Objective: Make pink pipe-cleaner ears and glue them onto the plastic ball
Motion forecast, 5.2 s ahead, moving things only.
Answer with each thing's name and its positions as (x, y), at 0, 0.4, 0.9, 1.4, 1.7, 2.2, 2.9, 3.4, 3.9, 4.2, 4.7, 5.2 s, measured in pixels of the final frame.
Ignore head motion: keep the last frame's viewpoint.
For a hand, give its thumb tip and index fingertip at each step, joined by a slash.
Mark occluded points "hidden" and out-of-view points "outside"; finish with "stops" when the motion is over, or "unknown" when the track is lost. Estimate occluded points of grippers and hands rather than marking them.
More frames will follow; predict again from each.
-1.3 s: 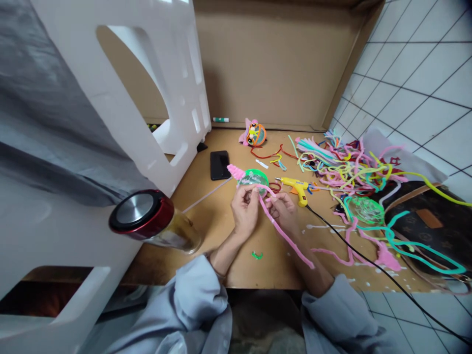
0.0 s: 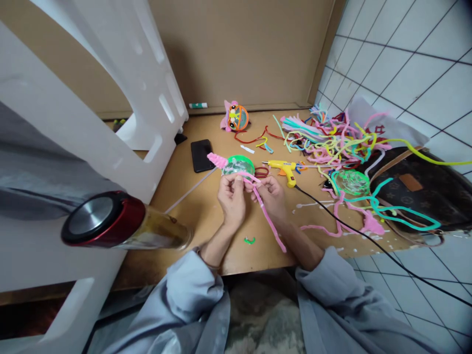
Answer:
long pink pipe cleaner: (260, 201) (261, 200) (262, 199) (269, 194) (267, 196) (266, 195) (266, 194) (268, 196) (269, 198) (269, 198) (272, 200) (272, 201)
left hand: (243, 174)/(242, 180) (243, 174)/(242, 180) (250, 176)/(246, 174) (267, 183)/(259, 183) (268, 186)/(258, 183) (266, 183)/(257, 180) (266, 184)/(261, 188) (266, 191)/(263, 194) (265, 191)/(263, 194) (266, 193)/(264, 195) (270, 194)/(266, 198) (271, 195)/(267, 198)
right hand: (253, 182)/(259, 186) (252, 182)/(259, 187) (256, 182)/(262, 186) (265, 178)/(270, 183) (264, 180)/(269, 183) (261, 179)/(266, 184) (262, 182)/(267, 188) (266, 176)/(267, 179) (271, 173)/(273, 179) (269, 172)/(270, 174) (279, 170)/(279, 175) (276, 173)/(271, 173)

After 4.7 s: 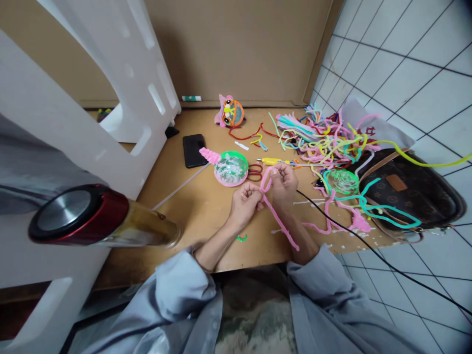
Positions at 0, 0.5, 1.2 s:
left hand: (263, 192)/(259, 195) (264, 192)/(260, 195) (257, 179)/(253, 184)
right hand: (272, 167)/(272, 173) (270, 170)/(265, 170) (251, 177)/(254, 183)

